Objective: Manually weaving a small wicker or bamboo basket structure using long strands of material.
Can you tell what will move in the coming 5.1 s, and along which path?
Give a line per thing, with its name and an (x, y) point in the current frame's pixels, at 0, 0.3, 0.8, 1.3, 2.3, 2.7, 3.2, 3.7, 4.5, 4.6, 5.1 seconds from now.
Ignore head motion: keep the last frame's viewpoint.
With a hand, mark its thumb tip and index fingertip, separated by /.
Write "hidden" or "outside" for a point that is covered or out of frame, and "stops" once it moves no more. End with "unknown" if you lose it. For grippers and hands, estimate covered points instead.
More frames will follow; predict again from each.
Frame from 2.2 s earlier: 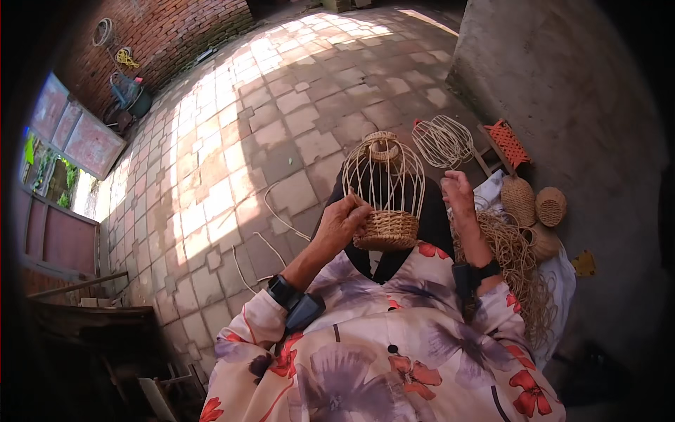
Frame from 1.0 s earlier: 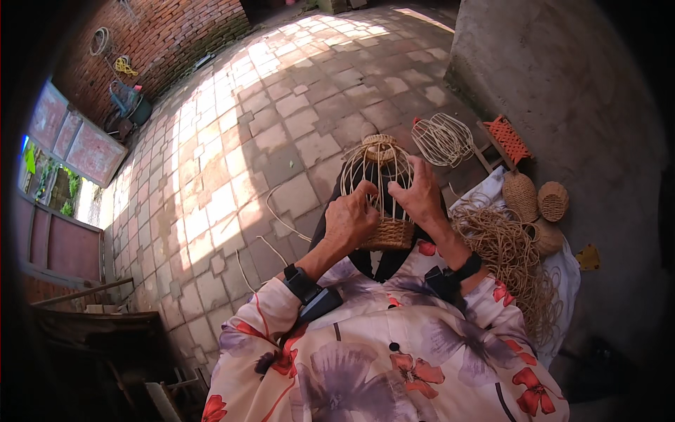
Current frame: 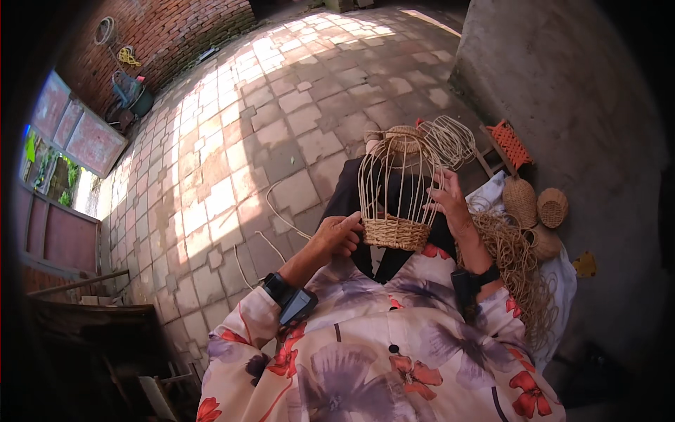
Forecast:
partly woven wicker basket frame: (399, 191) (407, 190) (404, 185) (384, 190) (385, 193) (384, 193) (386, 195) (385, 194) (389, 194) (389, 194) (397, 191)
short twisted straw strand: (361, 219) (365, 212) (335, 185) (345, 178) (364, 200) (329, 191) (380, 189) (333, 204) (332, 201) stops
left hand: (358, 212)/(360, 230) (362, 207)/(367, 219) (361, 208)/(363, 213) (370, 211)/(369, 215) (371, 210)/(373, 195) (339, 206)/(343, 208) (361, 201)/(360, 187) (341, 219)/(338, 224) (348, 203)/(347, 197) (344, 205)/(344, 203) (347, 205)/(358, 215)
right hand: (432, 190)/(438, 171) (450, 194)/(440, 174) (446, 183)/(434, 177) (399, 174)/(416, 155) (401, 180)/(414, 166) (405, 182)/(415, 168) (411, 184)/(415, 173) (416, 185)/(423, 174) (423, 192)/(425, 184) stops

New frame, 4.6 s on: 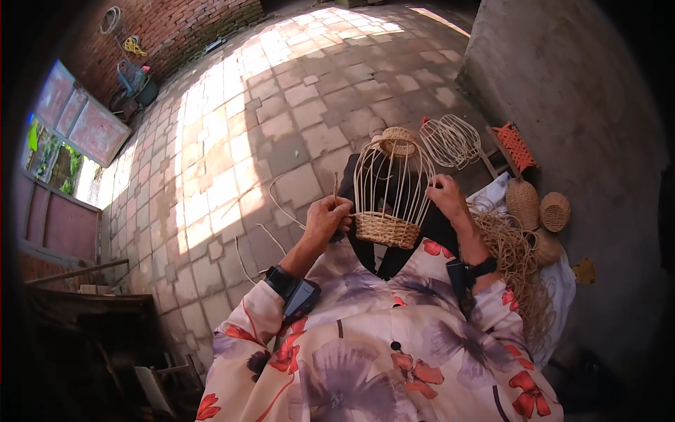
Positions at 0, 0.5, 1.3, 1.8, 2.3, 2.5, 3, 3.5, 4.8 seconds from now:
partly woven wicker basket frame: (392, 191) (400, 188) (386, 191) (388, 192) (388, 192) (387, 191) (388, 191) (389, 192) (364, 179)
left hand: (348, 201)/(348, 199) (350, 200)/(361, 211) (355, 205)/(356, 215) (375, 194)/(365, 190) (364, 207)/(359, 190) (353, 209)/(354, 210) (364, 198)/(359, 191) (357, 214)/(356, 207) (334, 196)/(337, 203)
right hand: (427, 190)/(429, 183) (429, 189)/(427, 180) (410, 176)/(415, 161) (405, 178)/(412, 165) (411, 178)/(418, 171) (415, 180)/(420, 173) (418, 182)/(423, 175) (424, 185)/(426, 178) (447, 250)/(449, 246)

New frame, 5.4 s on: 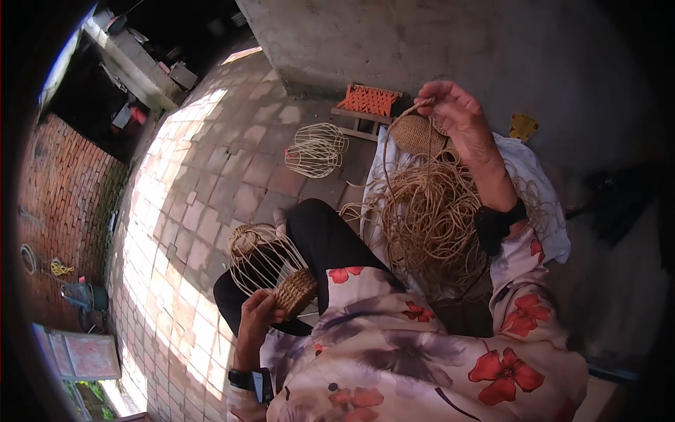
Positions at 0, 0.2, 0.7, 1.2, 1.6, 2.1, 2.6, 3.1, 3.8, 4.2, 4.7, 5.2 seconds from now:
partly woven wicker basket frame: (271, 268) (267, 269) (265, 273) (265, 273) (265, 273) (265, 273) (274, 263) (263, 268) (289, 252) (275, 265) (267, 272) (263, 276)
long twisted straw strand: (413, 109) (350, 81) (291, 264) (243, 271) (253, 291) (257, 299) (256, 316) (238, 316) (244, 350) (245, 342) (242, 336) (236, 327)
left hand: (270, 295)/(275, 296) (266, 298)/(271, 296) (259, 275)/(271, 273) (153, 357)/(149, 353) (247, 302)/(254, 294) (257, 322)/(249, 312) (259, 322)/(261, 316) (240, 318)/(245, 315) (266, 320)/(268, 320) (274, 302)/(278, 297) (269, 300)/(268, 297) (265, 291)/(267, 288)
right hand: (436, 107)/(425, 95) (402, 93)/(393, 84) (315, 245)/(311, 240) (363, 164)/(361, 169) (261, 281)/(259, 277) (288, 257)/(291, 256) (251, 283)/(242, 266) (265, 245)/(256, 224) (300, 225)/(289, 212) (292, 221)/(282, 209) (266, 296)/(259, 291) (250, 272)/(250, 268)

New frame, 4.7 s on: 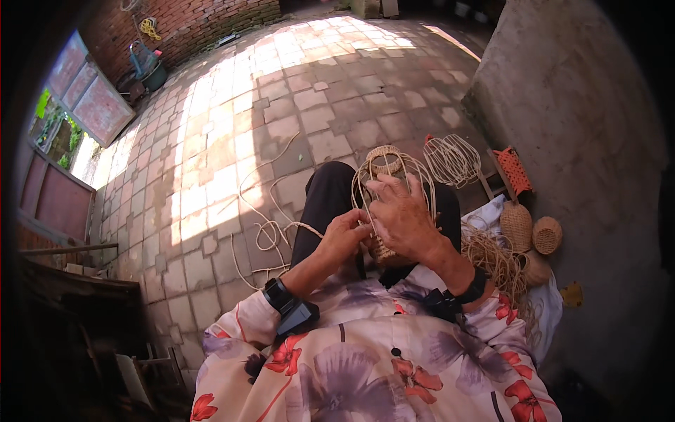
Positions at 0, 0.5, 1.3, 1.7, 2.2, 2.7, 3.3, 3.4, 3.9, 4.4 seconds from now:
long twisted straw strand: (307, 227) (317, 216) (321, 213) (322, 211) (323, 212) (323, 209) (318, 208) (318, 210) (332, 204) (319, 203)
left hand: (369, 225)/(368, 221) (381, 217)/(379, 215) (355, 237)/(358, 232) (356, 237)/(361, 231) (360, 236)/(367, 232) (366, 228)/(370, 234) (372, 223)/(373, 235) (373, 223)/(374, 235) (375, 221)/(374, 237) (371, 215)/(366, 200)
right hand: (378, 220)/(378, 212) (397, 193)/(400, 191) (420, 187)/(425, 179) (416, 191)/(422, 181) (417, 192)/(420, 185) (423, 192)/(424, 186) (381, 235)/(383, 228) (382, 236)/(381, 228) (418, 205)/(421, 205) (405, 213)/(406, 194)

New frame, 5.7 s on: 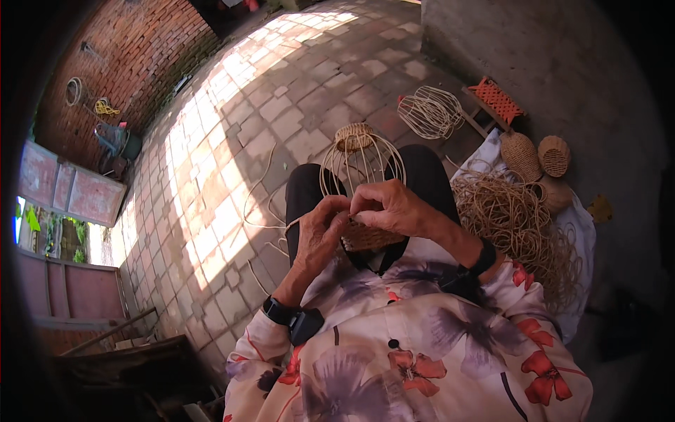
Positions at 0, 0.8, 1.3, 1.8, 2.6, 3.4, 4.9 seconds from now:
long twisted straw strand: (293, 223) (305, 216) (305, 215) (306, 215) (305, 216) (305, 216) (263, 213)
left hand: (345, 215)/(348, 208) (361, 219)/(359, 215) (364, 228)/(362, 215) (356, 231)/(354, 219) (354, 230)/(352, 218) (357, 227)/(368, 215) (363, 230)/(375, 225)
right hand: (361, 220)/(355, 210) (389, 206)/(390, 204) (384, 219)/(377, 210) (384, 220)/(378, 214) (385, 220)/(378, 214) (389, 219)/(381, 213) (386, 219)/(388, 215)

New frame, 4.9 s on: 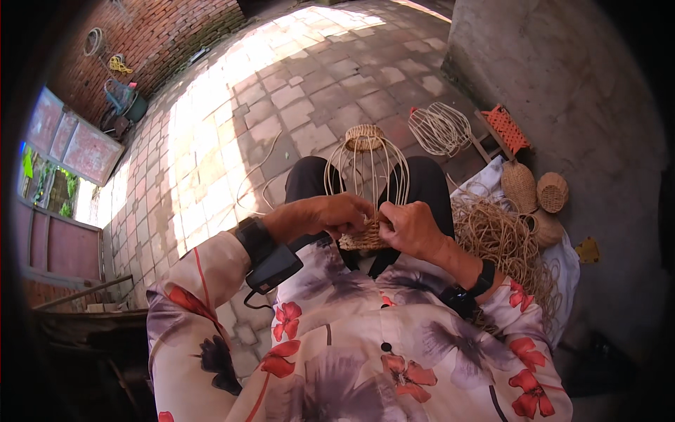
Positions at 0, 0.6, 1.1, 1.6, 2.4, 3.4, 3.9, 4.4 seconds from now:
long twisted straw strand: (264, 196) (301, 209) (306, 208) (310, 207) (305, 203) (278, 218) (303, 202) (300, 200)
left hand: (361, 231)/(373, 228) (355, 228)/(360, 213) (348, 229)/(350, 222) (348, 229)/(351, 224) (351, 226)/(353, 215) (337, 216)/(340, 205) (345, 231)/(347, 226) (345, 233)/(352, 229)
right hand: (385, 224)/(388, 221) (390, 230)/(391, 223) (402, 214)/(402, 209) (390, 211)/(382, 210) (394, 210)/(391, 206) (374, 228)/(381, 224) (371, 214)/(370, 209) (382, 210)/(378, 204)

